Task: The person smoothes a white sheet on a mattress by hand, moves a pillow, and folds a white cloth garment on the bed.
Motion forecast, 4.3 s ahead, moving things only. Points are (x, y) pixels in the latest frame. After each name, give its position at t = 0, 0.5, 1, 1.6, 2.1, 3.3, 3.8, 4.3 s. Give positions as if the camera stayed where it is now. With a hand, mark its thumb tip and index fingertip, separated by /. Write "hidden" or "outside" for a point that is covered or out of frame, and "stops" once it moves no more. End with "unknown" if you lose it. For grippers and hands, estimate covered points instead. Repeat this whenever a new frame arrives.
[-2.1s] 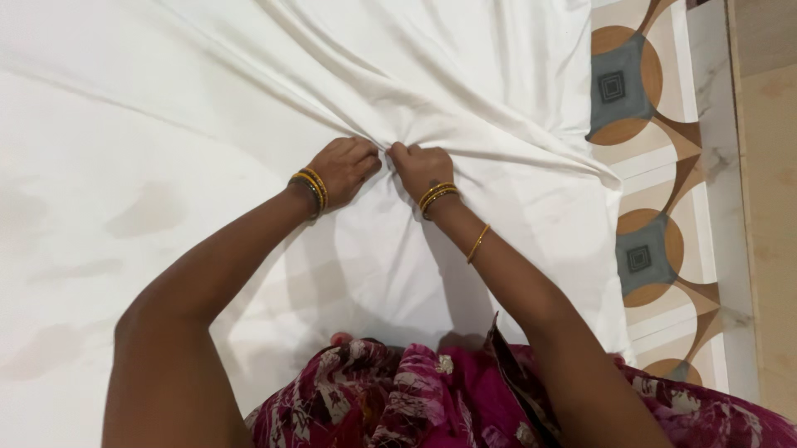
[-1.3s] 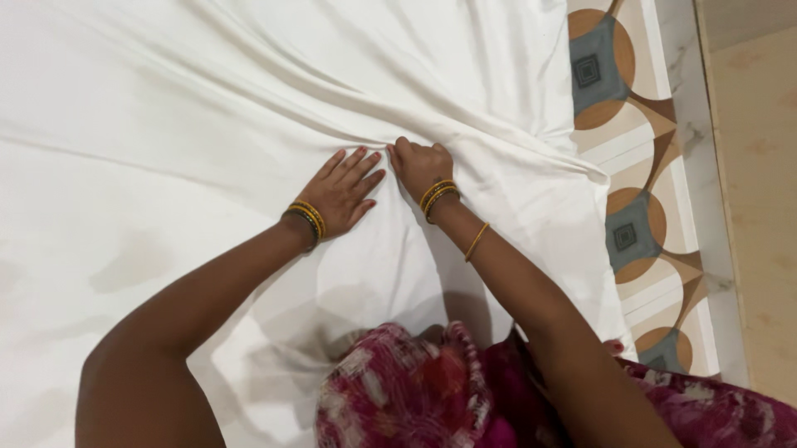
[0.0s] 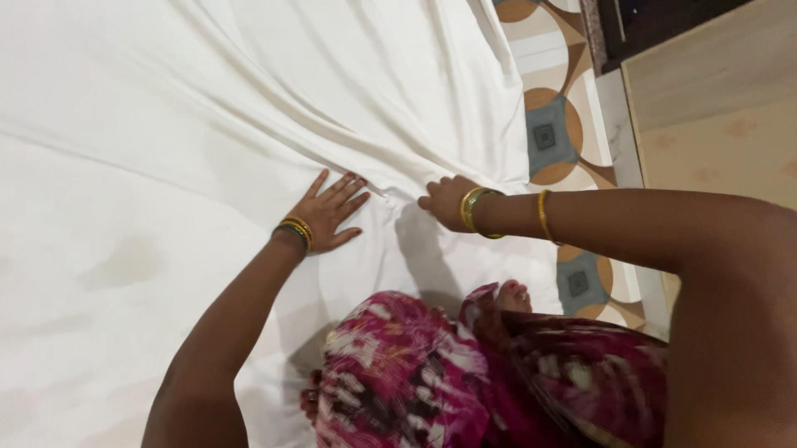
white bed sheet: (268, 205) (287, 219) (290, 207) (304, 204) (311, 198) (322, 201) (317, 200) (321, 187)
left hand: (360, 232)/(366, 192) (381, 217)/(365, 188) (381, 222)/(376, 186) (412, 213)/(402, 178) (429, 203)/(423, 174) (427, 203)/(427, 173) (429, 204)/(429, 168) (428, 217)/(429, 173)
right hand: (436, 211)/(427, 205) (408, 171)/(385, 150) (419, 161)/(385, 145) (450, 148)/(439, 134) (443, 165)/(427, 152) (454, 174)/(448, 169) (466, 158)/(457, 153) (493, 129)/(491, 119)

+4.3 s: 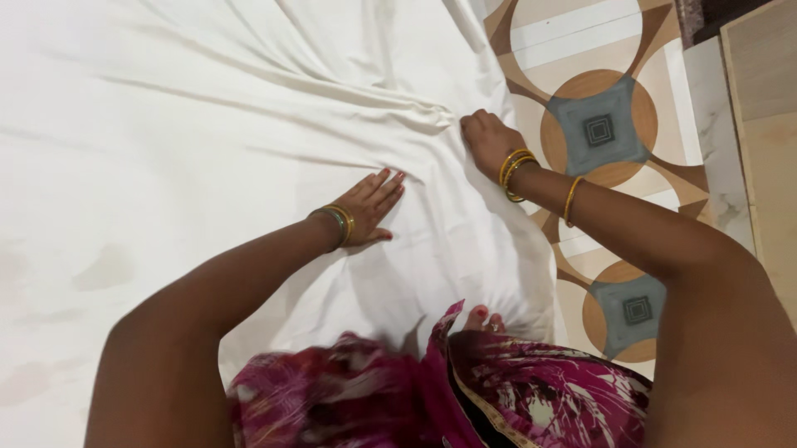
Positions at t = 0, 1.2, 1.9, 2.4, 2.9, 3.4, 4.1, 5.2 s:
white bed sheet: (268, 205) (283, 202) (278, 208) (270, 212) (259, 211) (262, 188) (272, 166) (225, 101)
left hand: (392, 236)/(399, 188) (399, 226)/(404, 188) (400, 225)/(409, 189) (401, 225)/(409, 189) (399, 224)/(407, 186) (367, 167)/(359, 142) (368, 168)/(365, 128) (368, 174)/(367, 135)
right hand: (468, 139)/(468, 126) (489, 113)/(506, 91) (504, 102)/(512, 100) (411, 131)/(413, 108) (388, 145)/(381, 137) (389, 120)/(395, 110) (388, 120)/(392, 103) (385, 123)/(392, 113)

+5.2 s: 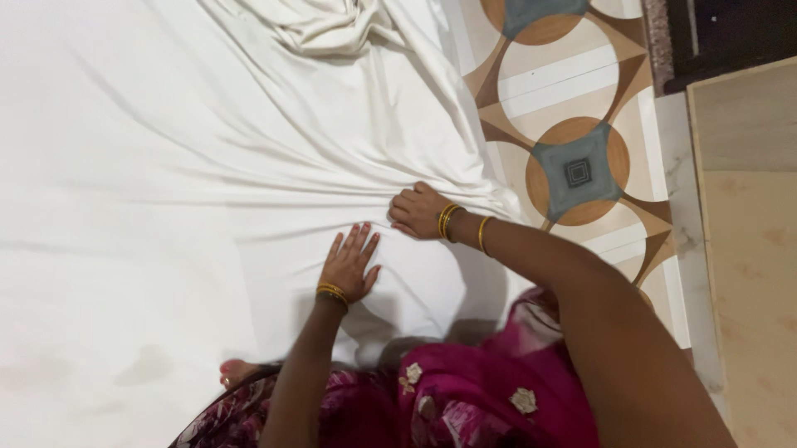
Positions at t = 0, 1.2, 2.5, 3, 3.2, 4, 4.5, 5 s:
white bed sheet: (249, 218) (209, 159) (238, 245) (236, 250) (235, 247) (252, 229) (255, 226) (267, 227)
left hand: (378, 267)/(376, 233) (377, 265)/(375, 231) (361, 251)/(370, 223) (363, 253)/(362, 214) (359, 239)/(339, 196) (386, 210)/(370, 172) stops
right hand: (393, 228)/(398, 217) (392, 223)/(396, 213) (361, 202)/(334, 180) (374, 166)/(335, 166) (375, 168)/(334, 166) (411, 171)/(376, 165) (420, 134)/(385, 125) (452, 122)/(458, 109)

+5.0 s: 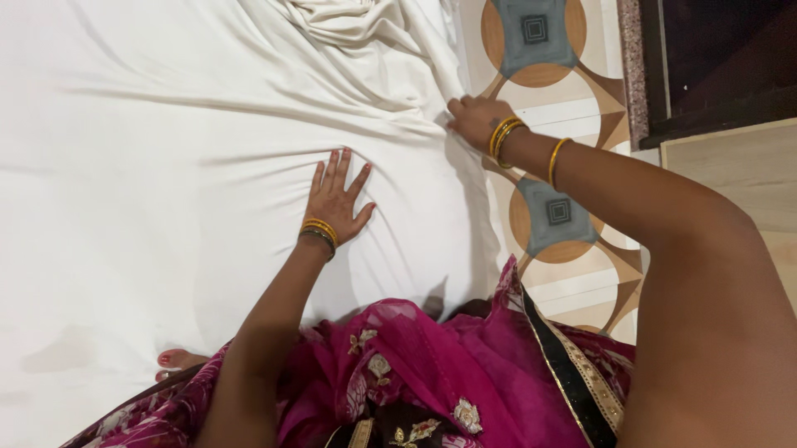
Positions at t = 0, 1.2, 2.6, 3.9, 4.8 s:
white bed sheet: (243, 205) (228, 203) (200, 209) (234, 182) (242, 169)
left hand: (374, 205)/(368, 162) (381, 208)/(379, 167) (378, 207)/(376, 169) (377, 179)/(378, 152) (369, 166)/(370, 144)
right hand: (452, 125)/(458, 114) (463, 110)/(457, 98) (342, 134)/(344, 123) (414, 146)/(404, 128) (426, 82)/(388, 67)

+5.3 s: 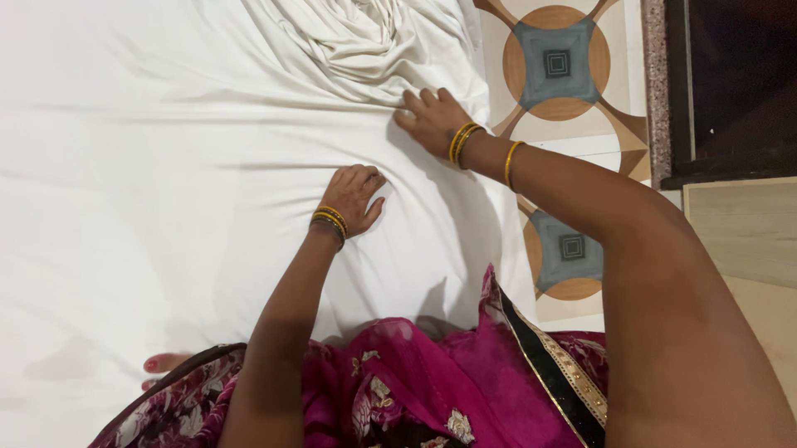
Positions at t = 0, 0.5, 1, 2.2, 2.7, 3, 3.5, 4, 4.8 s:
white bed sheet: (249, 205) (240, 193) (217, 171) (191, 144) (185, 139) (187, 132) (192, 131) (191, 111) (190, 96)
left hand: (381, 201)/(381, 180) (378, 195)/(377, 174) (347, 218)/(355, 190) (231, 84)/(234, 90) (251, 74)/(247, 80) (254, 83)/(249, 67) (251, 60)/(257, 54) (254, 46)/(252, 47) (262, 61)/(272, 57)
right hand: (416, 128)/(395, 112) (412, 118)/(370, 106) (421, 119)/(373, 103) (325, 134)/(316, 115) (298, 110)/(300, 86) (299, 91)/(310, 78) (304, 92)/(309, 81) (305, 93)/(306, 83) (311, 95)/(313, 85)

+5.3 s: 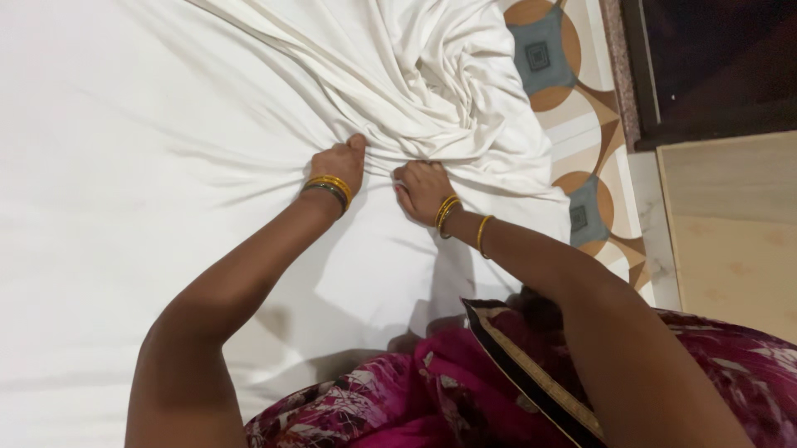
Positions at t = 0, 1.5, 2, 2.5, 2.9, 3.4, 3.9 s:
white bed sheet: (280, 212) (327, 240) stops
left hand: (353, 156)/(352, 147) (394, 184)/(376, 174) (397, 180)/(377, 164) (398, 180)/(377, 158) (398, 180)/(375, 157) stops
right hand: (399, 188)/(397, 178) (448, 182)/(425, 156) (448, 175)/(426, 151) (444, 181)/(425, 151) (445, 184)/(425, 150) (442, 177)/(422, 150) (442, 176)/(421, 150)

